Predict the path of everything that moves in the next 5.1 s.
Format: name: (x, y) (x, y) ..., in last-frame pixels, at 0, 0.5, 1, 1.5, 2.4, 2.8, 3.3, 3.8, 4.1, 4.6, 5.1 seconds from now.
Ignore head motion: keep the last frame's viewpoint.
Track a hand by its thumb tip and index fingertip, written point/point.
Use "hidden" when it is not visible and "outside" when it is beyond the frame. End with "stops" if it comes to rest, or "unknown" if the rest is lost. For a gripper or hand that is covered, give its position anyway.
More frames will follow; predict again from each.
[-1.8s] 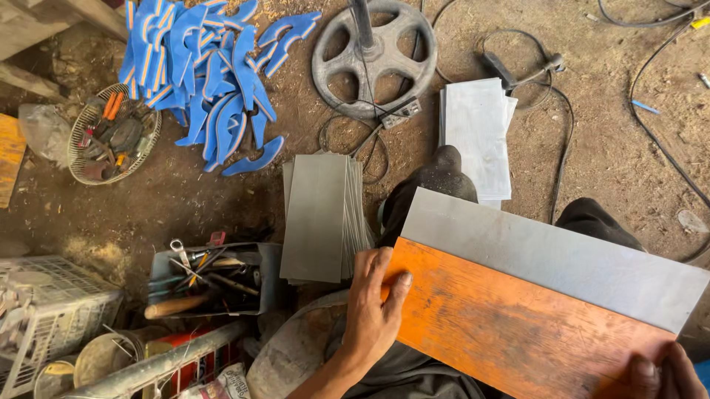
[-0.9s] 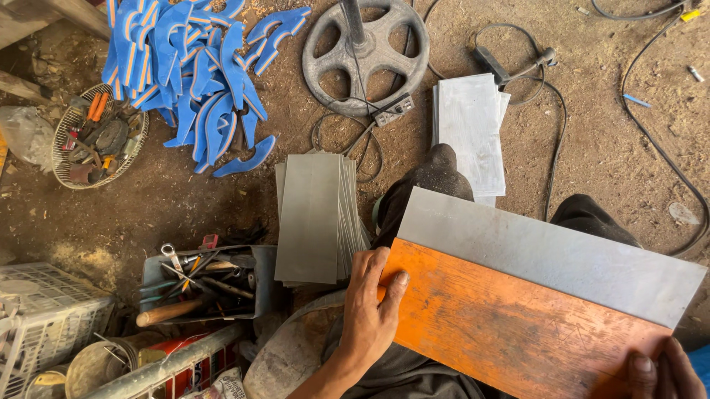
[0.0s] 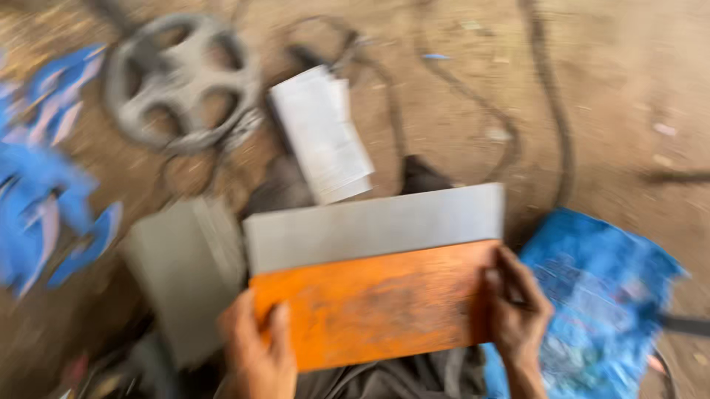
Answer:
orange wooden board: (377, 305) (352, 302) (355, 303) (389, 299) (419, 294) (405, 292) (380, 301) (421, 341) (439, 326) (416, 332) (416, 332)
scriber with dark handle: hidden (503, 281) (507, 282) (511, 279) (335, 270) (395, 275) (567, 266) (523, 213) (491, 175) (378, 183) (433, 172)
grey rectangular metal sheet: (375, 227) (356, 230) (359, 231) (385, 222) (408, 210) (395, 219) (379, 228) (393, 255) (390, 202) (143, 225) (180, 278)
left hand: (284, 310)/(255, 293) (270, 309)/(241, 293) (271, 308)/(244, 291) (344, 302)/(314, 274) (373, 317)/(315, 279) (368, 316)/(301, 280) (378, 328)/(310, 280) (413, 365)/(402, 342) (375, 310)/(366, 294) (53, 256)/(46, 243) (271, 165)/(264, 175)
right hand: (493, 275)/(505, 255) (483, 277)/(496, 254) (486, 278)/(500, 254) (493, 276)/(506, 253) (321, 278)/(317, 265) (387, 278)/(386, 270) (559, 269)/(560, 260) (452, 219)/(446, 193) (470, 180)/(461, 163) (356, 190)/(358, 173) (422, 179)/(425, 176)

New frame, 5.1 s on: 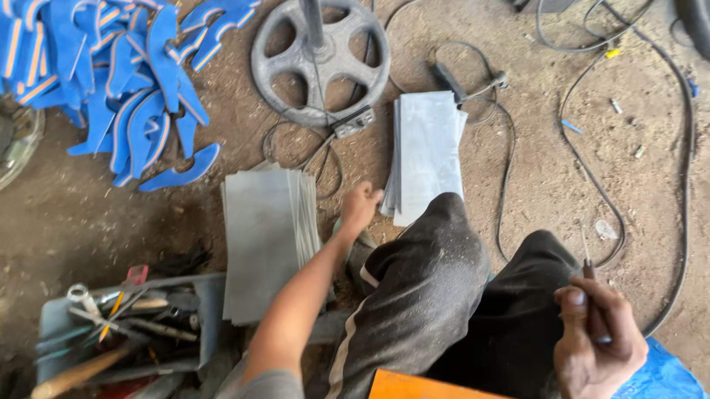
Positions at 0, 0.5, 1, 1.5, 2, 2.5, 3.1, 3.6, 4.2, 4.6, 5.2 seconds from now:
orange wooden board: (427, 390) (427, 390) (427, 390) (427, 390) (570, 377) (502, 364) (506, 349) (480, 336) (494, 342) (502, 346) (481, 338)
scriber with dark handle: (591, 288) (612, 284) (599, 265) (565, 387) outside outside outside outside outside outside outside
grey rectangular metal sheet: (429, 155) (434, 156) (553, 174) (437, 374) (421, 351) (616, 304) (622, 282) (604, 280) (618, 285) (614, 283) (609, 281)
left hand: (388, 185)/(375, 190) (433, 172)/(403, 157) (502, 302)/(501, 300) (448, 293)/(409, 213) (367, 286)/(342, 233) (589, 385)/(555, 299) (570, 337)/(554, 280) (566, 348)/(534, 277) (583, 351)/(555, 280) (576, 349)/(557, 281) (567, 346)/(546, 279)
right hand: (575, 289)/(577, 287) (598, 284)/(602, 279) (598, 265)/(608, 232) outside outside outside outside/(663, 388) outside/(643, 393) outside/(644, 389) outside/(636, 385) outside/(647, 391)

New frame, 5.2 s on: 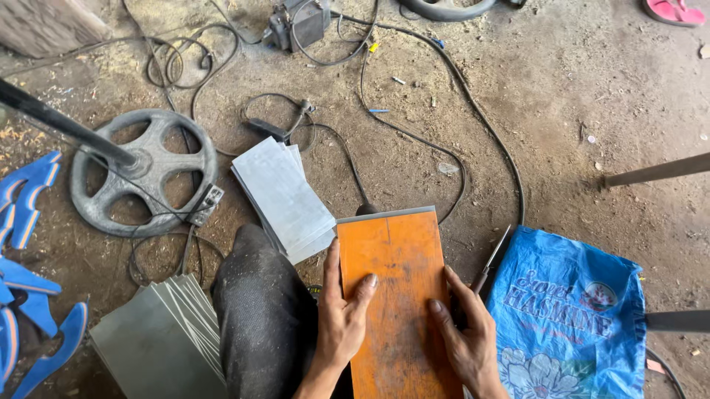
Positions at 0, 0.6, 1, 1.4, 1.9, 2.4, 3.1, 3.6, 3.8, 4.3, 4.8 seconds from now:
orange wooden board: (397, 308) (405, 307) (402, 309) (402, 310) (402, 309) (422, 293) (392, 307) (400, 332) stops
scriber with dark handle: (481, 280) (478, 210) (447, 209) (447, 209) (436, 192) (498, 176) (508, 273) (471, 267) (475, 266) (476, 264) (487, 254)
grey rectangular metal sheet: (386, 214) (397, 214) (392, 217) (392, 217) (389, 215) hidden hidden (389, 229) stops
left hand: (369, 279)/(336, 241) (380, 276)/(349, 237) (381, 282)/(350, 241) (380, 281)/(350, 242) (380, 280)/(350, 241) (429, 247)/(409, 179) (342, 253)/(312, 224) (364, 289)/(332, 255) (362, 289)/(333, 257) (370, 284)/(341, 251) (362, 289)/(337, 257)
right hand: (434, 306)/(451, 273) (461, 208)/(466, 205) (433, 206)/(438, 203) (432, 207)/(437, 205) (420, 190)/(425, 184) (463, 196)/(466, 168) (492, 271)/(488, 248) (427, 284)/(447, 246) (427, 284)/(448, 247) (434, 279)/(453, 244) (459, 265)/(459, 246)

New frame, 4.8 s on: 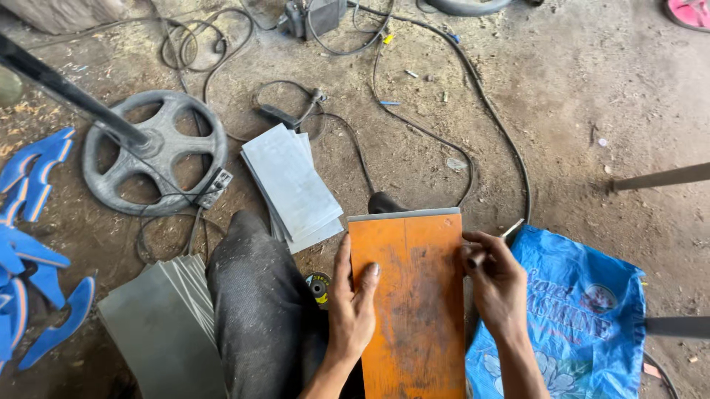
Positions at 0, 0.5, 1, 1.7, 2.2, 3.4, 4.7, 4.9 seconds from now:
orange wooden board: (410, 308) (414, 309) (414, 308) (413, 309) (412, 305) (351, 321) (361, 313) (385, 308)
scriber with dark handle: (497, 241) (493, 215) (464, 209) (449, 194) (457, 185) (472, 288) (486, 267) (490, 263)
grey rectangular metal sheet: (404, 214) (407, 214) (400, 214) (395, 215) (411, 205) (348, 242) (354, 239) (379, 230)
left hand: (372, 270)/(347, 237) (378, 270)/(354, 236) (381, 266)/(355, 233) (380, 266)/(355, 233) (381, 256)/(365, 220) (263, 317)/(229, 294) (271, 307)/(240, 287) (277, 299)/(247, 281)
right hand: (468, 251)/(469, 232) (479, 208)/(479, 200) (444, 208)/(448, 209) (428, 197)/(433, 200) (443, 185)/(431, 160) (453, 296)/(470, 270) (468, 284)/(480, 266) (473, 276)/(483, 260)

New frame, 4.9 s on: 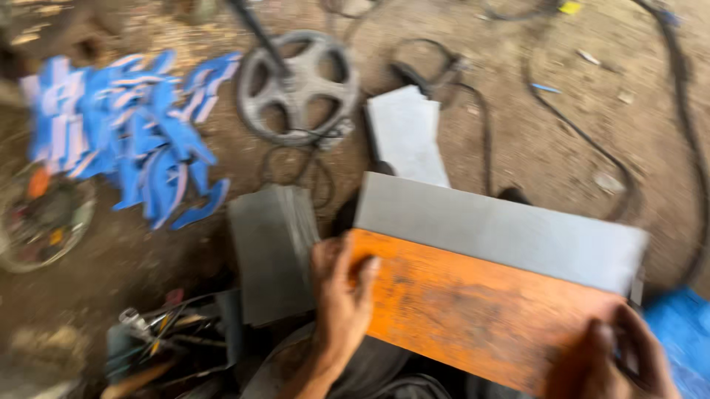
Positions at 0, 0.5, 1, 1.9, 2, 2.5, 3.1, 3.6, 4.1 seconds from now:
orange wooden board: (477, 316) (483, 313) (472, 317) (443, 311) (444, 313) (461, 314) (469, 316) (467, 318) (454, 309)
scriber with dark handle: (630, 321) (633, 315) (633, 318) (631, 325) (632, 325) (707, 356) (441, 239) (435, 244) (653, 320)
grey rectangular metal sheet: (499, 233) (505, 231) (494, 229) (467, 230) (467, 231) (489, 234) (506, 219) (503, 218) (479, 228)
left hand: (372, 262)/(350, 234) (373, 258)/(351, 230) (371, 264)/(342, 232) (441, 318)/(394, 251) (441, 320)/(392, 253) (454, 317)/(401, 254) (462, 304)/(407, 245) (459, 304)/(403, 243) (449, 309)/(391, 252)
right hand: (599, 326)/(620, 314) (609, 318)/(616, 311) (599, 324)/(617, 314) (591, 332)/(619, 316) (594, 333)/(621, 317) (688, 343)/(702, 320) (428, 238)/(431, 229) (428, 247)/(427, 241) (647, 321)/(649, 308)

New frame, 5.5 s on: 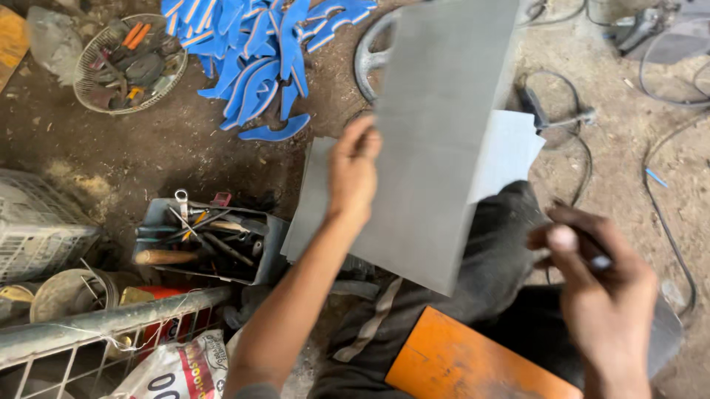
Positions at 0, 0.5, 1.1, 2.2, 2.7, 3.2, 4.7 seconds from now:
orange wooden board: (477, 366) (477, 366) (477, 366) (477, 366) outside (568, 371) (541, 365)
scriber with dark handle: (582, 242) (677, 301) (689, 309) (563, 331) outside outside outside
grey rectangular metal sheet: (433, 144) (333, 196) stops
grey rectangular metal sheet: (508, 150) (508, 150) (500, 169) (452, 265) (492, 287) (649, 282) (624, 296)
left hand: (377, 134)/(377, 118) (371, 171)/(359, 154) (493, 184)/(468, 160) (458, 184)/(462, 159) (497, 214)/(489, 181) (602, 319)/(583, 254) (564, 317)/(556, 267)
right hand: (561, 236)/(560, 225) (658, 301)/(660, 298) (668, 314)/(671, 311) (507, 365)/(519, 333) outside outside outside/(651, 391)

